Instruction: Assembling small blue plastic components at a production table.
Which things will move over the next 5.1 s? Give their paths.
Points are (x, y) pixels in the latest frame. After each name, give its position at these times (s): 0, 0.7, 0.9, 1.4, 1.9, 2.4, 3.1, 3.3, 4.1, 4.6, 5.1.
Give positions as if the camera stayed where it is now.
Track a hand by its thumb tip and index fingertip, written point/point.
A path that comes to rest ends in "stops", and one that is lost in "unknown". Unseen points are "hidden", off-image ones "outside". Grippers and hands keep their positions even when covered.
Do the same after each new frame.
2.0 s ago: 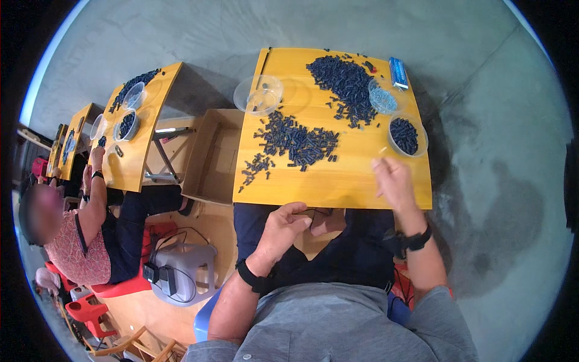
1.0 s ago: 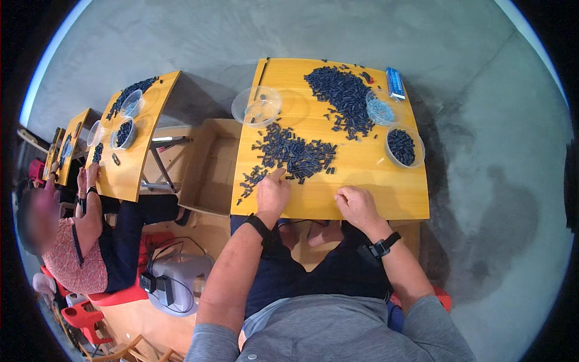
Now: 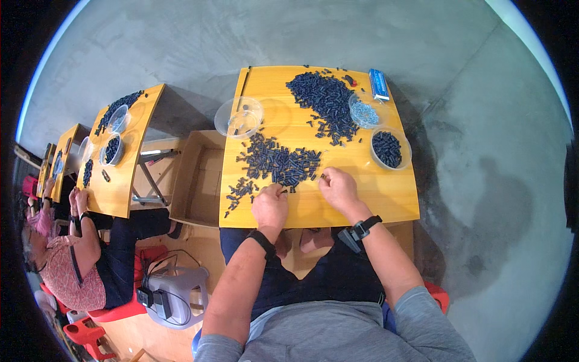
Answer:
small dark blue plastic component: (283, 191) (291, 207) (306, 208) (294, 206) (291, 220) (297, 217) (302, 226) (304, 230) (301, 232) (302, 230) (303, 236)
left hand: (282, 195)/(281, 191) (301, 209)/(300, 197) (305, 211)/(305, 200) (295, 211)/(298, 204) (293, 223)/(294, 218) (293, 221)/(296, 215) (301, 232)/(303, 226) (302, 234)/(304, 230) (303, 235)/(305, 232) (303, 233)/(307, 231) (304, 237)/(307, 236)
right hand: (324, 179)/(325, 173) (318, 202)/(315, 199) (314, 209)/(309, 208) (315, 193)/(313, 196) (330, 152)/(330, 150) (334, 155)/(334, 159) (315, 222)/(308, 226) (315, 227)/(307, 232) (309, 233)/(305, 232) (311, 229)/(305, 229) (310, 237)/(305, 234)

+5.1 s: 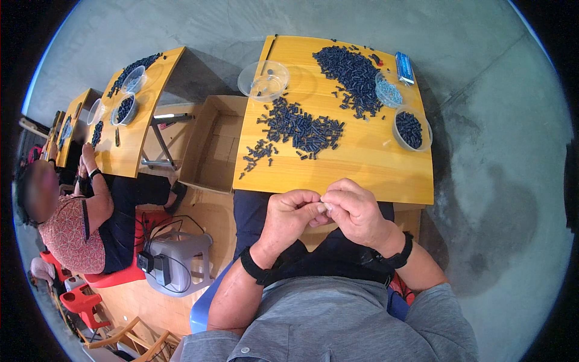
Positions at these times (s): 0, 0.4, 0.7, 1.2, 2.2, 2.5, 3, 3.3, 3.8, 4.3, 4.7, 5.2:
small dark blue plastic insert: hidden hidden hidden (317, 155) (321, 204) (320, 205) (321, 205) (321, 206) (322, 205) (321, 204) hidden hidden
right hand: (330, 204)/(325, 200) (331, 209)/(327, 204) (321, 165)/(326, 162) (320, 157)/(324, 158) (325, 191)/(321, 196) (323, 191)/(320, 198) (324, 192)/(321, 197) (322, 194)/(321, 200) (323, 194)/(323, 198) (321, 196)/(321, 199) stops

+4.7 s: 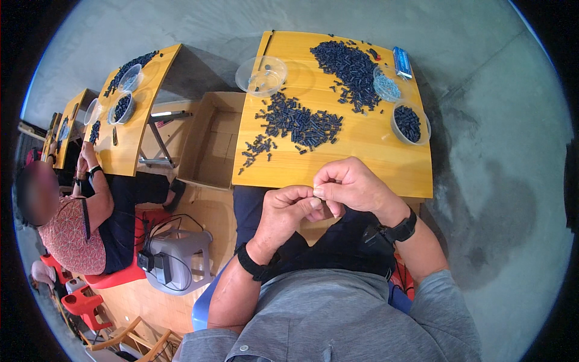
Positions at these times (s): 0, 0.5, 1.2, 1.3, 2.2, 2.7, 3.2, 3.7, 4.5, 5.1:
small dark blue plastic component: (316, 196) (318, 193) (321, 186) (321, 186) (325, 196) (327, 202) hidden hidden hidden hidden
left hand: (317, 200)/(320, 197) (320, 198)/(327, 197) (318, 190)/(322, 189) (318, 191)/(321, 189) (324, 205)/(328, 192) (326, 209)/(333, 204) (322, 208)/(327, 208) (307, 196)/(306, 187) (303, 156)/(300, 154) (298, 154)/(295, 153)
right hand: (318, 189)/(320, 195) (319, 188)/(320, 196) (327, 170)/(323, 184) (328, 169)/(326, 185) (331, 177)/(324, 206) (327, 183)/(333, 219) (318, 193)/(326, 216) (380, 141)/(382, 153) (365, 142)/(367, 143) (366, 117)/(368, 119)

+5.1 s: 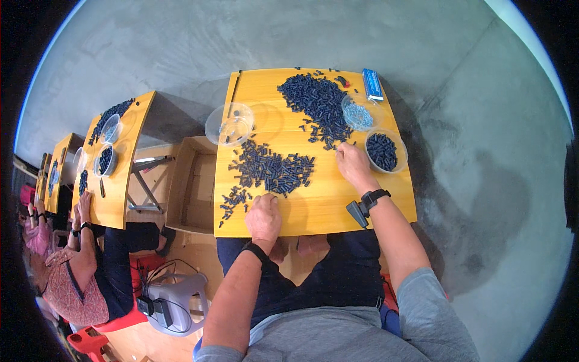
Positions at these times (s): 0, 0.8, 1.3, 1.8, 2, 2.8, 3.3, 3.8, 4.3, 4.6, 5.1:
small dark blue plastic component: (274, 196) (271, 195) (270, 196) (284, 219) (285, 222) (293, 234) (292, 233) (292, 235) (295, 228) (297, 234) (304, 251)
left hand: (274, 200)/(272, 199) (273, 199)/(269, 196) (268, 199)/(267, 196) (282, 224)/(281, 215) (283, 228)/(283, 220) (293, 238)/(293, 232) (292, 237)/(294, 230) (292, 238)/(295, 233) (291, 232)/(285, 213) (296, 237)/(294, 221) (305, 255)/(311, 252)
right hand: (340, 152)/(342, 153) (328, 158)/(329, 155) (335, 156)/(337, 157) (326, 180)/(323, 181) (313, 202)/(310, 202) (302, 228)/(300, 233) (299, 228)/(300, 233) (296, 232)/(296, 237) (301, 228)/(295, 227) (303, 233)/(297, 234) (310, 251)/(307, 251)

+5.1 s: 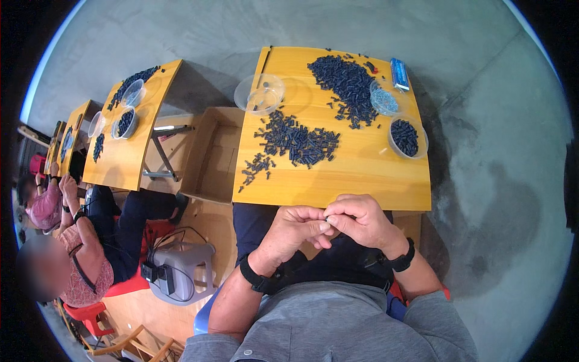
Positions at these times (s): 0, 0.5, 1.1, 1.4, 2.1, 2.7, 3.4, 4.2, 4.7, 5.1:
small dark blue plastic component: (326, 219) (324, 218) (321, 220) (319, 225) (298, 208) (303, 208) (307, 209) (310, 212) stops
small dark blue plastic insert: hidden hidden hidden hidden (310, 165) (321, 172) (312, 205) hidden hidden hidden
left hand: (325, 224)/(331, 221) (321, 223)/(329, 222) (317, 221)/(325, 222) (316, 223)/(323, 224) (295, 211)/(300, 209) (298, 211)/(305, 208) (302, 212)/(310, 211) (307, 217)/(313, 214) (304, 217)/(311, 215) (311, 217)/(318, 215)
right hand: (332, 219)/(329, 218) (330, 219)/(325, 212) (329, 220)/(325, 217) (327, 228)/(323, 224) (311, 168)/(317, 168) (323, 174)/(323, 176) (317, 196)/(315, 203) (309, 198)/(312, 207) (304, 206)/(308, 212) (310, 206)/(314, 213)

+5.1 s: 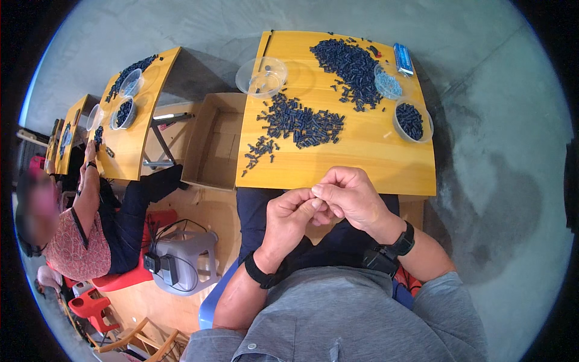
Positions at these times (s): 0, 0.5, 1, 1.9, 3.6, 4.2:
small dark blue plastic component: (316, 196) (321, 193) (321, 192) (330, 210) hidden hidden
left hand: (318, 199)/(324, 198) (317, 197)/(326, 194) (319, 201)/(323, 195) (328, 216)/(336, 215) (319, 218)/(327, 218) (320, 210)/(325, 209)
right hand: (317, 188)/(321, 196) (321, 179)/(322, 191) (326, 172)/(327, 210) (335, 192)/(336, 232) (327, 195)/(323, 230) (324, 192)/(317, 221)

